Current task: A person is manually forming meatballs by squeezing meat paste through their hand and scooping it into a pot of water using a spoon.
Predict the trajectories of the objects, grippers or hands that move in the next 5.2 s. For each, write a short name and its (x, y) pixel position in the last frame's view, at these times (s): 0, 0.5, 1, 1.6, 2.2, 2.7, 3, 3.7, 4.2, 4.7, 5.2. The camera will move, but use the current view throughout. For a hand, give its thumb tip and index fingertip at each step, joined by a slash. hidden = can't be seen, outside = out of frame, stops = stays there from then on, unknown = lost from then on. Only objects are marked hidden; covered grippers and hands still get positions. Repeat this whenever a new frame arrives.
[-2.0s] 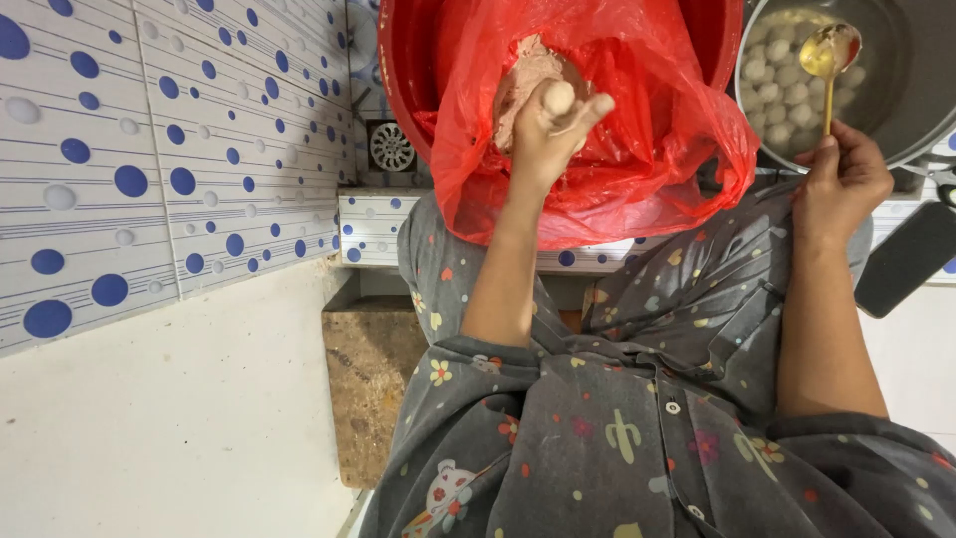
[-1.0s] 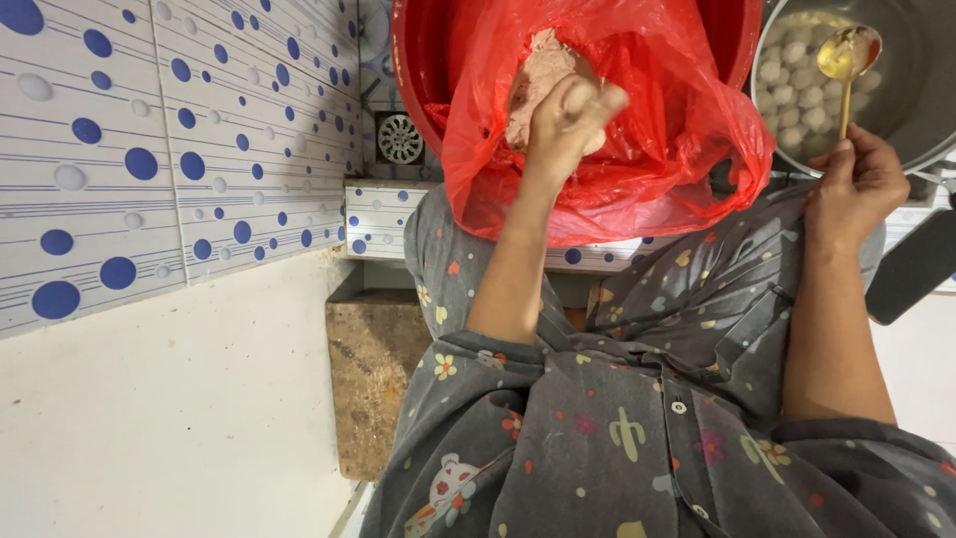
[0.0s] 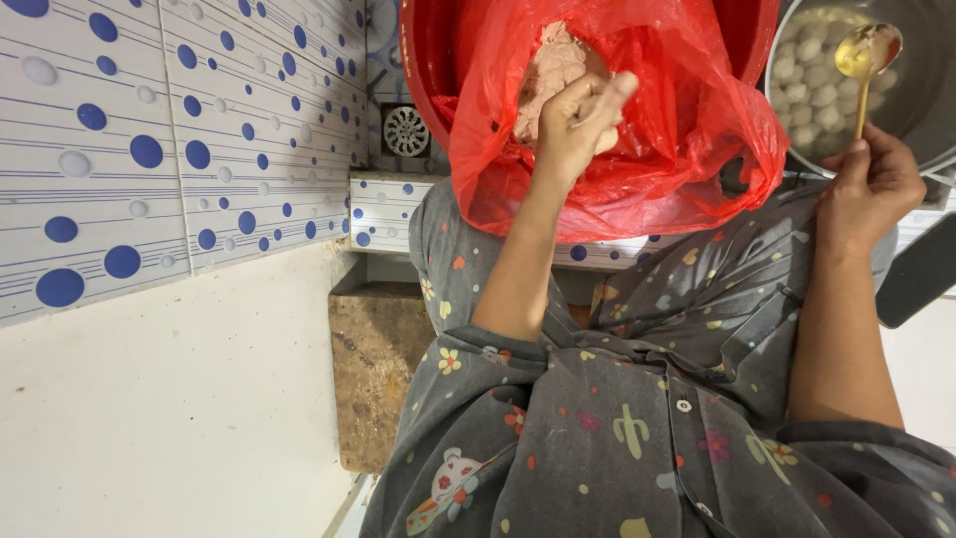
gold metal spoon: (865, 79) (864, 79) (889, 47) (642, 86) (634, 127) (899, 49) (872, 93) (775, 80) (648, 163) (652, 145) (900, 65)
handful of pink meat paste: (595, 117) (595, 112) (599, 118) (590, 120) (586, 114) (589, 114) (589, 114) (587, 109) (614, 116) (588, 105) (566, 106)
pale pink meatball: (589, 103) (595, 103) (591, 103) (587, 104) (603, 118) (865, 25) (850, 81) hidden hidden hidden hidden
left hand: (624, 94)/(617, 111) (638, 111)/(621, 103) (627, 90)/(626, 102) (641, 112)/(629, 104) (598, 120)/(604, 121) (603, 107)/(586, 125) (605, 109)/(585, 130) (627, 96)/(588, 121) (642, 118)/(678, 78) (539, 79)/(575, 97) (606, 90)/(576, 91)
right hand: (865, 138)/(862, 126) (864, 138)/(861, 129) (900, 130)/(898, 111) (722, 146)/(698, 128) (688, 169)/(672, 156) (929, 103)/(907, 87) (898, 120)/(887, 102) (821, 122)/(816, 124) (702, 175)/(687, 169) (708, 172)/(695, 164) (918, 122)/(911, 112)

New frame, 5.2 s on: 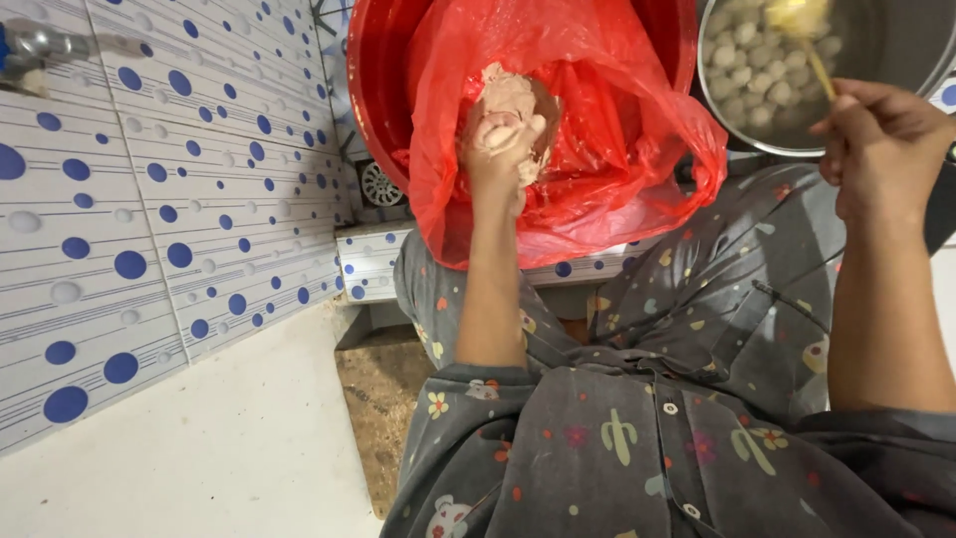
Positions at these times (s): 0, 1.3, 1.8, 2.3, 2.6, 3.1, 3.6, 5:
handful of pink meat paste: (505, 142) (506, 141) (527, 148) (520, 148) (523, 152) (524, 144) (531, 149) (532, 141)
pale pink meatball: hidden (504, 137) (511, 140) (518, 143) (519, 142) (522, 140) hidden (528, 138)
left hand: (538, 121)/(511, 126) (544, 127)/(517, 118) (537, 120)/(542, 136) (558, 137)/(540, 152) (520, 123)/(534, 158) (562, 141)/(544, 140) (529, 122)/(549, 152) (570, 141)/(551, 128)
right hand: (840, 95)/(833, 86) (819, 112)/(815, 96) stops

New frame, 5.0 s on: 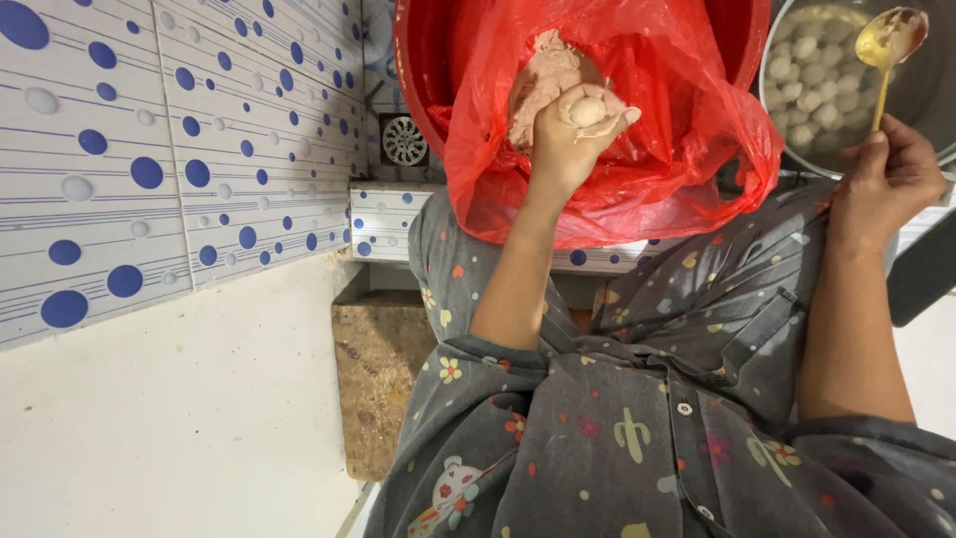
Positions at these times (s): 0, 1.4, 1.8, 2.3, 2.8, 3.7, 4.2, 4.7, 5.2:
gold metal spoon: (886, 69) (620, 110) (636, 136) (875, 69) (853, 95) (882, 62) (881, 85) (895, 77) (914, 66)
handful of pink meat paste: (590, 115) (580, 124) (583, 123) (583, 118) (585, 119) (581, 121) (578, 118) (555, 113) (572, 118)
pale pink meatball: (587, 111) (577, 111) (606, 126) (847, 49) hidden hidden hidden hidden hidden
left hand: (631, 121)/(614, 104) (623, 125)/(613, 113) (592, 124)/(597, 122) (596, 115)/(578, 134) (597, 118)/(581, 138) (591, 120)/(574, 136) (590, 115)/(569, 135) (570, 107)/(564, 105) (603, 89)/(586, 97)
right hand: (880, 134)/(876, 116) (689, 165)/(663, 143) (692, 167)/(678, 174) (901, 103)/(893, 90) (881, 131)/(873, 113) (908, 91)/(904, 85) (919, 112)/(919, 112) outside (906, 130)/(898, 117)

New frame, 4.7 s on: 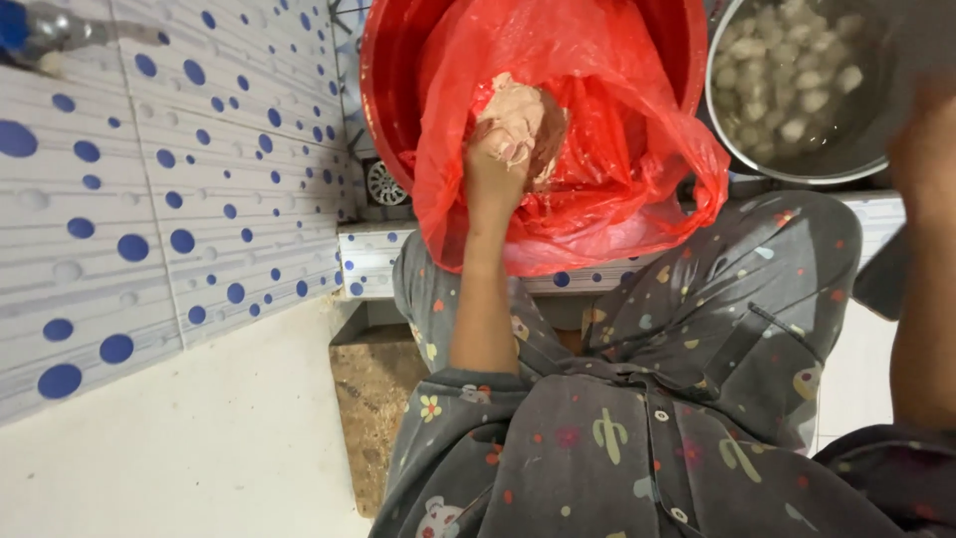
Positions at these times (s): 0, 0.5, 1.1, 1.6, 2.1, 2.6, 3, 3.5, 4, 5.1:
gold metal spoon: (838, 81) (844, 73) (842, 68) (843, 70) (844, 67) (839, 69) (581, 203) (584, 211) (548, 234) (881, 96)
handful of pink meat paste: (509, 149) (535, 149) (541, 165) (552, 181) (544, 166) (524, 159) (517, 159) (520, 151) (517, 151) (529, 150)
left hand: (522, 143)/(517, 141) (558, 120)/(547, 127) (561, 141)/(556, 142) (576, 185)/(567, 186) (557, 173)/(558, 170) (524, 117)/(515, 113) (536, 129)/(509, 119) (499, 111)/(501, 105) (539, 125)/(518, 116) (558, 128)/(535, 123)
right hand: (911, 133)/(908, 94) (846, 132)/(839, 121) (842, 128)/(831, 115) (843, 129)/(831, 113) (845, 124)/(832, 109) (835, 139)/(833, 121) (653, 242)/(623, 208) (650, 255)/(619, 215) (618, 271)/(580, 244) (869, 159)/(869, 137)

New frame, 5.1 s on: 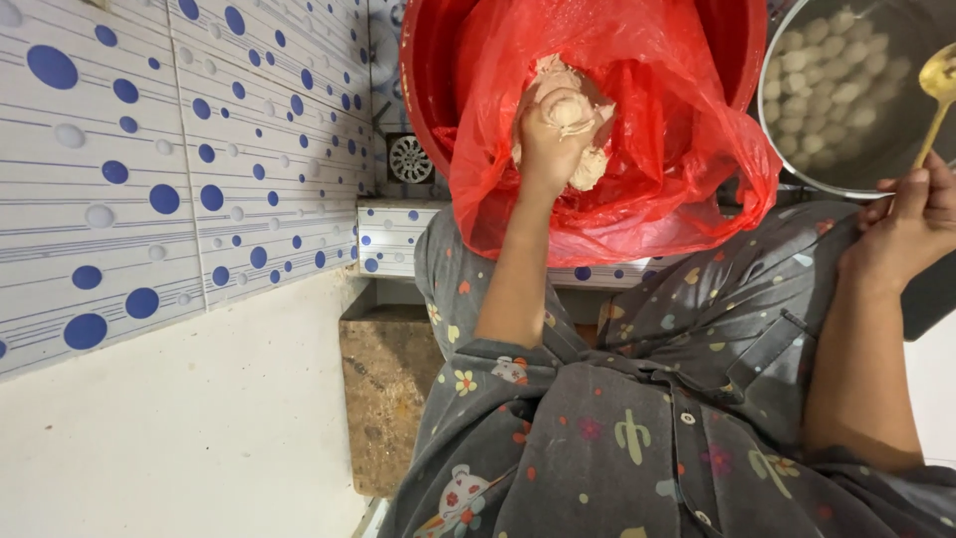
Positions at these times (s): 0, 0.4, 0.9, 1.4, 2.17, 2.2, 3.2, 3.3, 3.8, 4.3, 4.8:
gold metal spoon: (943, 108) (934, 100) (931, 99) (930, 102) (929, 103) (929, 102) (896, 45) (870, 59) (636, 88) (623, 107) (824, 80)
handful of pink meat paste: (575, 131) (581, 135) (589, 132) (590, 141) (586, 138) (588, 140) (585, 136) (584, 135) (579, 125) (578, 117) (577, 112)
pale pink meatball: (565, 111) (572, 111) (582, 110) (581, 107) (579, 101) (579, 101) hidden hidden (576, 101) (590, 102) (789, 57)
left hand: (609, 111)/(586, 104) (585, 92)/(569, 91) (627, 115)/(607, 103) (611, 101)/(604, 126) (620, 107)/(608, 104) (611, 100)/(609, 94) (598, 93)/(608, 106) (603, 98)/(607, 116) (626, 105)/(611, 98) (608, 107)/(603, 110) (591, 111)/(584, 116)
right hand: (921, 171)/(922, 149) (916, 162)/(915, 140) (915, 161)/(907, 139) (917, 161)/(911, 139) (918, 161)/(913, 136) (918, 161)/(913, 136) (912, 155)/(874, 175) (887, 150)/(870, 141) (699, 147)/(682, 123) (678, 155)/(662, 137) (871, 134)/(855, 134)

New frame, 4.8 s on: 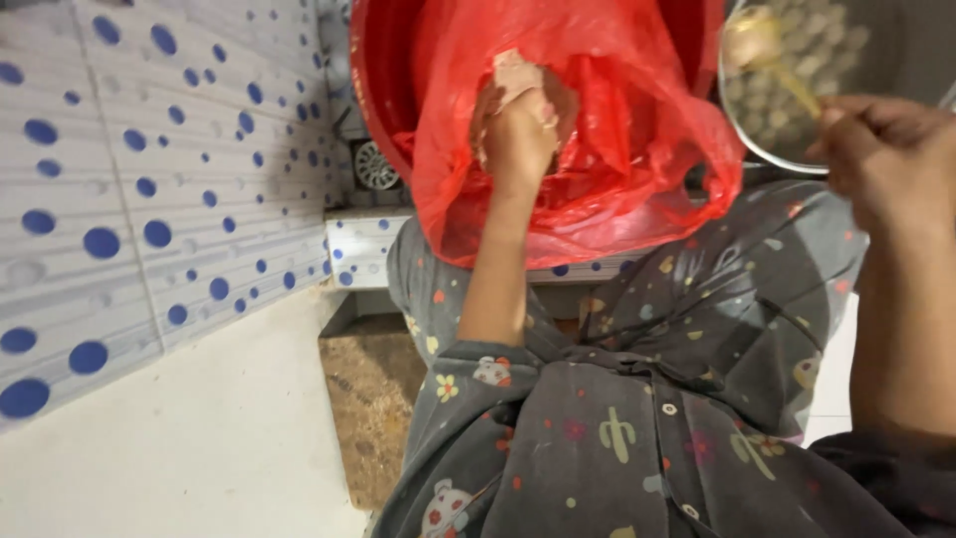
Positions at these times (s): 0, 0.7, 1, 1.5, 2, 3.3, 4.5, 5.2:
gold metal spoon: (777, 66) (813, 86) (809, 81) (942, 56) (942, 49) (898, 85) hidden hidden
handful of pink meat paste: (536, 112) (524, 111) (517, 123) (512, 130) (518, 131) (549, 137) (549, 150) (546, 145)
left hand: (551, 110)/(544, 116) (537, 107)/(524, 116) (525, 131)/(525, 119) (525, 138)/(521, 139) (539, 143)/(528, 141) (578, 106)/(557, 125) (551, 108)/(564, 127) (586, 130)/(559, 134)
right hand: (826, 118)/(811, 119) (849, 108)/(842, 96) (834, 137)/(826, 120) (912, 126)/(912, 112) (919, 120)/(916, 103) (895, 119)/(868, 140) (880, 125)/(862, 141) (884, 121)/(862, 140)

